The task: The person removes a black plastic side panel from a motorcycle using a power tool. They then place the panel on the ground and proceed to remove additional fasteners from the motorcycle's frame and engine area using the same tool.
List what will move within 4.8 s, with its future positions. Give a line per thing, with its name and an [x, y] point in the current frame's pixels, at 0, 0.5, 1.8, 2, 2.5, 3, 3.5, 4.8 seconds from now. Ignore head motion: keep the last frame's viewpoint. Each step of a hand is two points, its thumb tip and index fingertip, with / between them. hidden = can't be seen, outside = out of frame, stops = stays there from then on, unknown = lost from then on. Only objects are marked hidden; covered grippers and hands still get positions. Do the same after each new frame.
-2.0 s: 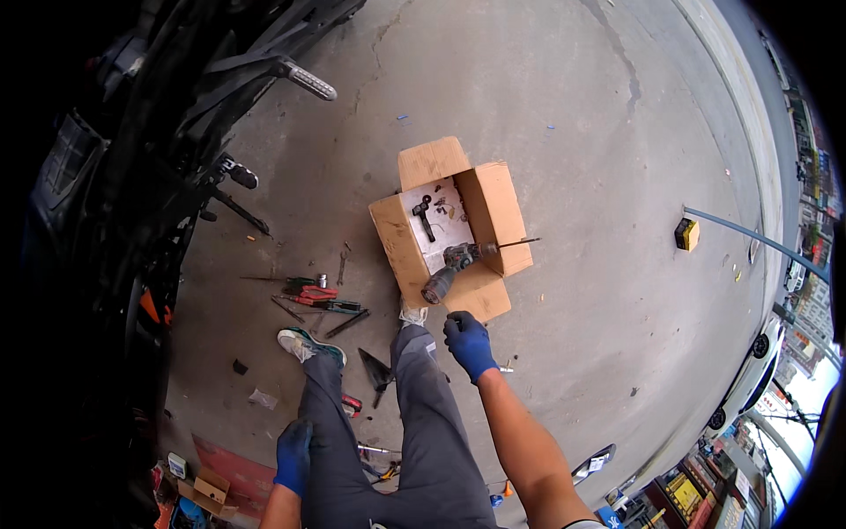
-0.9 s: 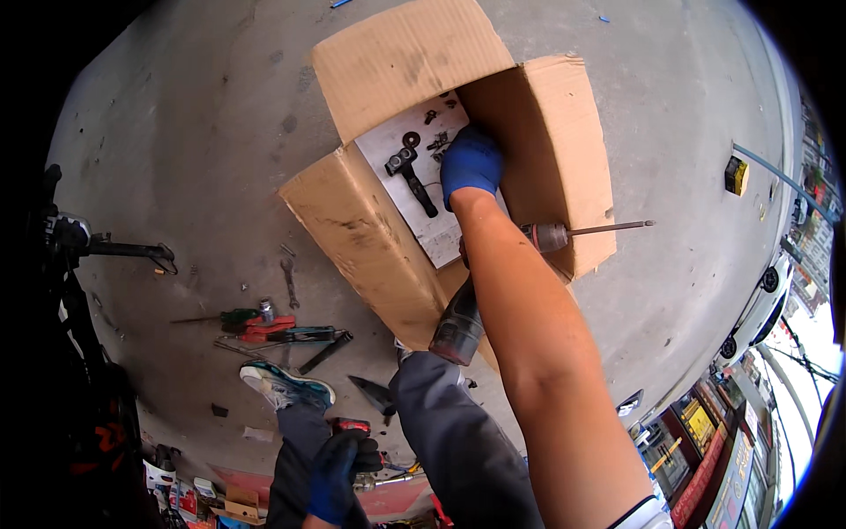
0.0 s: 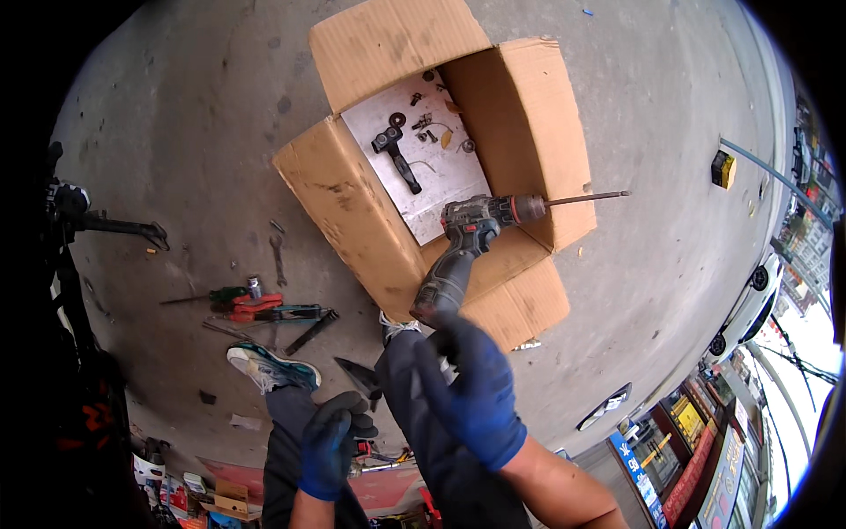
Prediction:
dark cordless drill with long bit: [471, 233] [496, 274] [326, 264] [336, 251] [349, 243] stops
worn white impact wrench with red battery: [340, 415] [340, 415] [340, 415] [340, 415] [340, 415] [340, 415] hidden [253, 251]
small silver bolt: hidden [362, 419] hidden hidden hidden [218, 444] hidden hidden
left hand: [342, 414]/[356, 400] [357, 414]/[369, 403] [335, 417]/[349, 407] [335, 419]/[344, 403] [320, 419]/[339, 415] [200, 442]/[214, 431] [333, 467]/[330, 466] [160, 330]/[158, 305]
right hand: [418, 359]/[435, 320] [480, 298]/[474, 292] [334, 295]/[340, 285] [349, 280]/[352, 257] [361, 256]/[362, 225] [353, 382]/[356, 376] [364, 403]/[371, 398] [232, 309]/[213, 262]

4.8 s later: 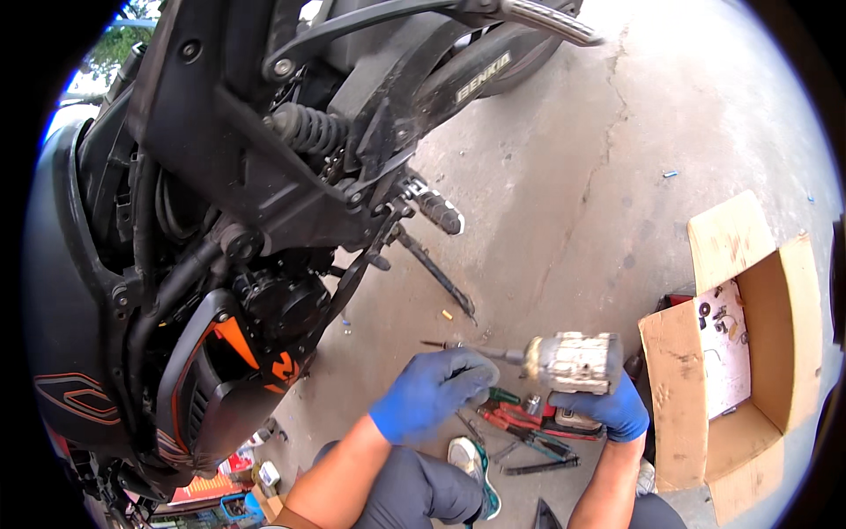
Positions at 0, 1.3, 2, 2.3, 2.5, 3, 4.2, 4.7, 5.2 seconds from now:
worn white impact wrench with red battery: [571, 370] [509, 356] [489, 348] [488, 355] [483, 357] [483, 357] [495, 354] [517, 358] [576, 371]
left hand: [482, 376]/[487, 358] [408, 236]/[424, 245] [408, 241]/[422, 245] [407, 255]/[418, 254] [400, 257]/[416, 259] [397, 263]/[414, 264] [371, 239]/[381, 232] [365, 234]/[382, 242] [402, 238]/[411, 228]
right hand: [554, 404]/[558, 358] [489, 368]/[483, 354] [473, 358]/[462, 343] [467, 367]/[460, 353] [465, 365]/[452, 352] [467, 363]/[453, 353] [475, 368]/[463, 355] [497, 383]/[490, 364] [557, 390]/[545, 366]

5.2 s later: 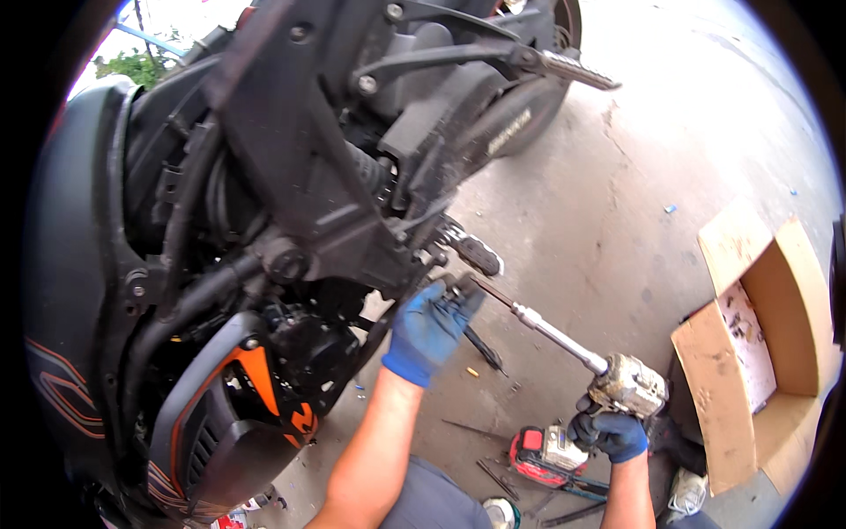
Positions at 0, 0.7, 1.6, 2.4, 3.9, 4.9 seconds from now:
worn white impact wrench with red battery: [617, 397] [627, 398] [620, 391] [617, 392] [696, 289] [684, 284]
small silver bolt: hidden [464, 306] hidden [447, 290] [324, 49] [323, 49]
left hand: [437, 284]/[447, 274] [453, 295]/[463, 288] [451, 285]/[457, 283] [436, 274]/[441, 269] [321, 60]/[354, 39] [323, 61]/[360, 40]
right hand: [600, 422]/[582, 403] [604, 423]/[593, 402] [597, 422]/[588, 399] [594, 423]/[589, 394] [615, 357]/[583, 303] [593, 361]/[588, 313]

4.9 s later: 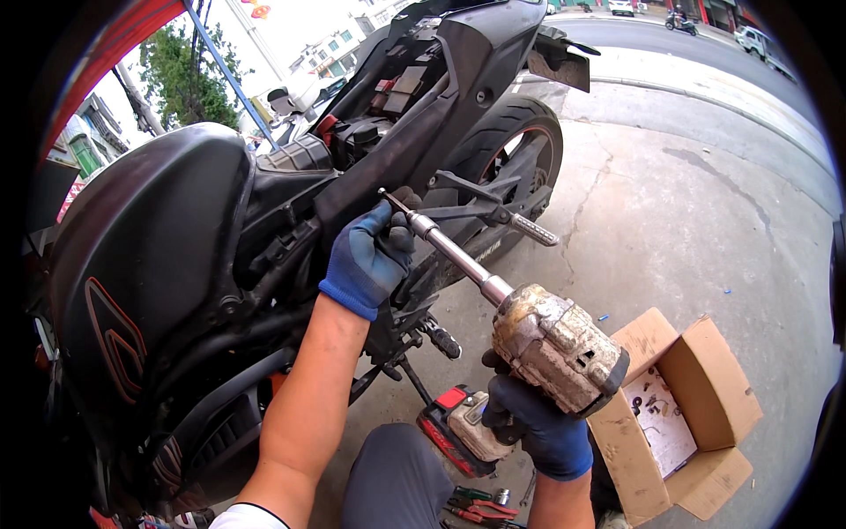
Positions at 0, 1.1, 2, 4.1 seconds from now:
worn white impact wrench with red battery: [549, 361] [608, 400] [588, 398] [558, 362]
small silver bolt: [382, 192] [416, 260] [410, 263] [385, 195]
left hand: [381, 201]/[405, 193] [403, 252]/[423, 237] [393, 244]/[407, 233] [387, 200]/[400, 188]
right hand: [498, 391]/[499, 372] [572, 429]/[558, 401] [555, 428]/[540, 401] [514, 409]/[512, 372]

